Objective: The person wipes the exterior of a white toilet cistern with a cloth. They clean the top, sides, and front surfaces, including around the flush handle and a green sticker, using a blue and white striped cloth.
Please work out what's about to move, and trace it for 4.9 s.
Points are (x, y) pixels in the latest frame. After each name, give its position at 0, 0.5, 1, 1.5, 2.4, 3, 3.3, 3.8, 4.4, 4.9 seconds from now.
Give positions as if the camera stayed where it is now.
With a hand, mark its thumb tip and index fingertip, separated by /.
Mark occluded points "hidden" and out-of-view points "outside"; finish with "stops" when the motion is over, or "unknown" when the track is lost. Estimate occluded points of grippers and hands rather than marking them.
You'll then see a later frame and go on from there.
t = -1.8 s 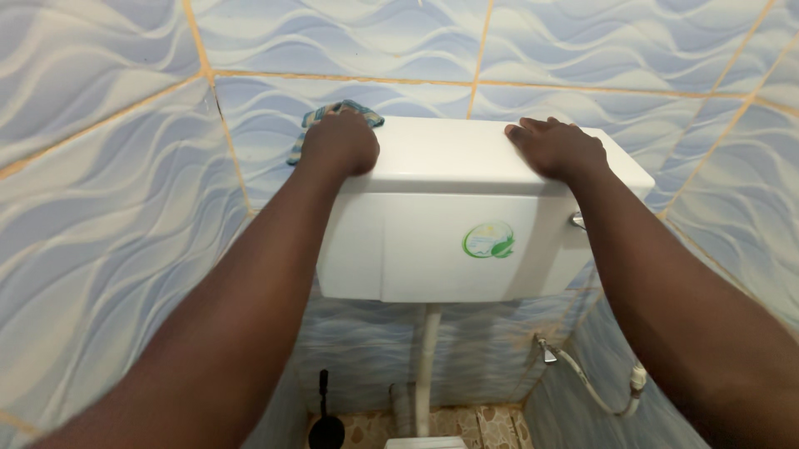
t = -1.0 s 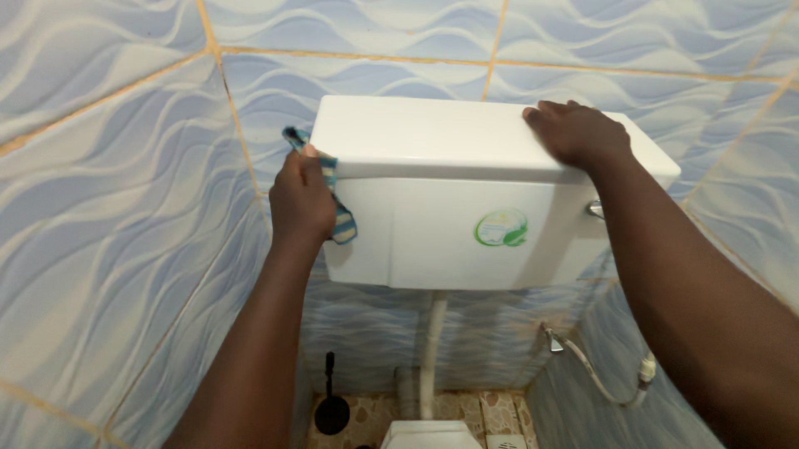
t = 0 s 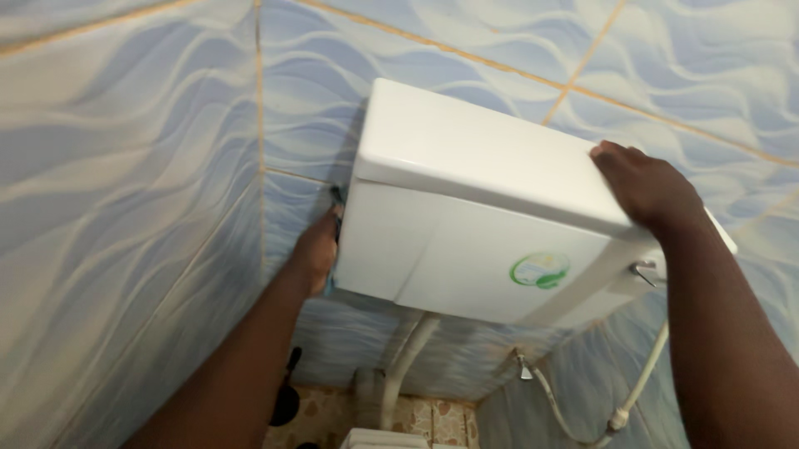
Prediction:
blue and white striped cloth: (336, 231) (356, 186) (357, 134) (363, 135) (331, 223) (344, 199) (344, 204) (311, 186) (337, 154) (344, 146)
left hand: (339, 205)/(365, 212) (344, 169)/(364, 149) (350, 139)/(369, 125) (356, 143)/(362, 123) (316, 181)/(324, 194) (359, 167)/(349, 175) (358, 171)/(344, 183) (279, 141)/(277, 132) (350, 113)/(349, 104) (360, 108)/(354, 115)
right hand: (603, 155)/(600, 149) (603, 156)/(597, 147) (604, 163)/(594, 150) (607, 150)/(602, 143) (597, 147)/(601, 143) (486, 207)/(501, 150) (476, 207)/(499, 150) (511, 164)/(509, 146) (519, 145)/(514, 142) (505, 151)/(513, 139)

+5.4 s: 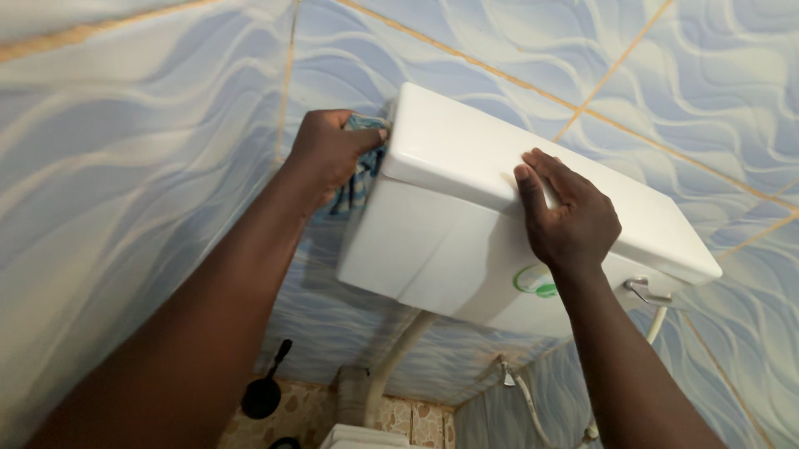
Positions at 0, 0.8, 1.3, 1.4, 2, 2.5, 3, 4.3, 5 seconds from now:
blue and white striped cloth: (360, 165) (362, 143) (362, 154) (365, 146) (351, 169) (357, 152) (356, 177) (325, 200) (357, 195)
left hand: (384, 131)/(378, 133) (392, 106)/(373, 103) (390, 119)/(376, 121) (393, 109)/(370, 104) (379, 133)/(375, 136) (388, 117)/(385, 119) (379, 139)/(381, 137) (319, 189)/(312, 177) (349, 182)/(363, 167)
right hand: (519, 165)/(530, 154) (522, 170)/(532, 158) (522, 170)/(534, 156) (521, 171)/(532, 156) (523, 171)/(525, 158) (426, 182)/(454, 147) (426, 179)/(453, 147) (420, 175)/(445, 142) (418, 172)/(444, 140)

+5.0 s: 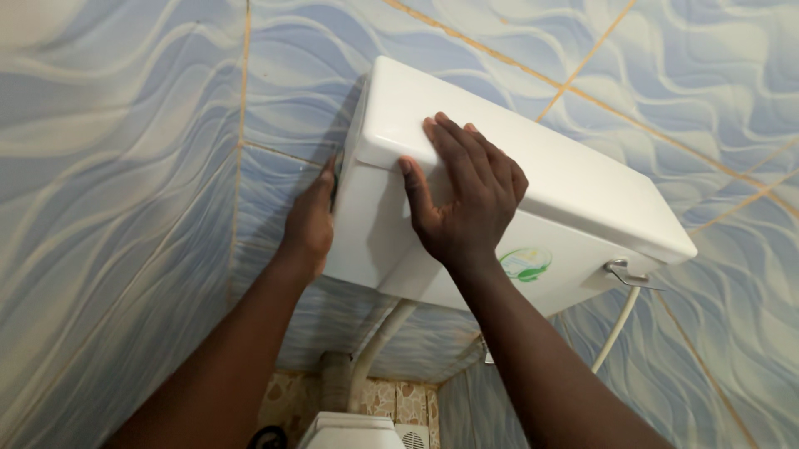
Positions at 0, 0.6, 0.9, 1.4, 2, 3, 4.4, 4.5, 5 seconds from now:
blue and white striped cloth: (336, 185) (339, 147) (334, 169) (340, 159) (314, 241) (327, 296) (356, 253) (377, 238) (394, 243)
left hand: (327, 171)/(341, 154) (331, 142)/(349, 119) (326, 164)/(343, 147) (330, 173)/(338, 148) (311, 216)/(329, 224) (293, 266)/(327, 263) (443, 279)/(366, 230) (460, 281)/(402, 219) (423, 312)/(436, 244)
right hand: (404, 161)/(431, 125) (402, 162)/(429, 127) (401, 163)/(426, 127) (401, 163)/(428, 129) (398, 163)/(425, 130) (400, 165)/(425, 132) (522, 176)/(544, 129) (559, 203)/(569, 167) (462, 264)/(456, 251)

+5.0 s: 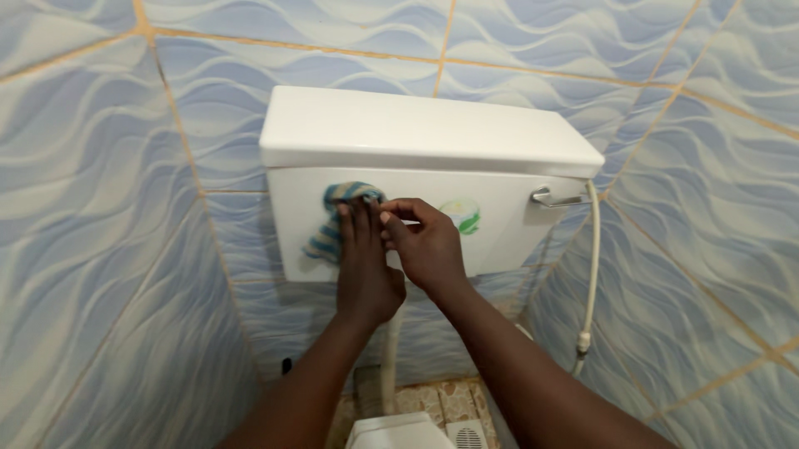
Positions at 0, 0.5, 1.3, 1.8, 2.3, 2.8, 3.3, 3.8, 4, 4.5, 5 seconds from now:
blue and white striped cloth: (340, 218) (359, 219) (374, 224) (494, 216) (464, 259) (478, 248) (503, 244) (531, 247) (549, 220) (559, 220) (571, 219)
left hand: (384, 269)/(375, 208) (333, 192)/(331, 174) (339, 168)/(313, 125) (413, 188)/(395, 127) (430, 188)/(404, 125) (446, 189)/(412, 129) (454, 190)/(414, 125) (455, 191)/(414, 126) (457, 192)/(414, 124) (552, 185)/(531, 125) (562, 180)/(545, 141)
right hand: (388, 214)/(386, 207) (354, 213)/(371, 205) (391, 216)/(402, 206) (501, 210)/(512, 214) (488, 239)/(496, 243) (503, 230)/(509, 233) (527, 232)/(533, 237) (568, 224)/(565, 229) (579, 202)/(585, 207) (583, 194)/(595, 201) (595, 190)/(604, 188)

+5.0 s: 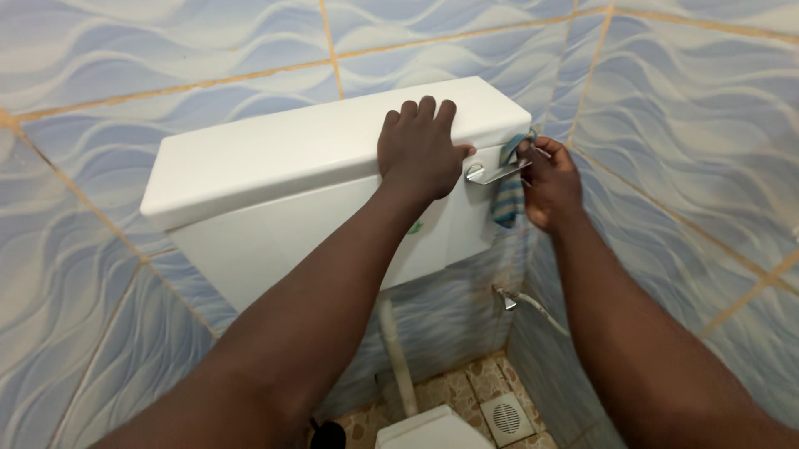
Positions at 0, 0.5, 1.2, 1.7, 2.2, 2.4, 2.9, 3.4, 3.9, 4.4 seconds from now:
blue and white striped cloth: (509, 182) (507, 192) (474, 209) (499, 151) (480, 156) (469, 166) (496, 158) (416, 190) (467, 167) (264, 237)
left hand: (472, 151)/(444, 114) (473, 155)/(445, 112) (471, 155)/(444, 111) (457, 147)/(441, 117) (464, 85)/(440, 112) (468, 83)/(438, 115) (469, 84)/(439, 117) (464, 81)/(440, 109) (319, 135)/(316, 125) (299, 130)/(289, 143)
right hand: (523, 146)/(534, 140) (519, 167)/(524, 153) (495, 181)/(510, 176) (511, 122)/(529, 121) (497, 132)/(493, 135) (483, 142)/(480, 141) (512, 135)/(517, 134) (441, 161)/(442, 158) (478, 147)/(483, 147) (280, 206)/(284, 203)

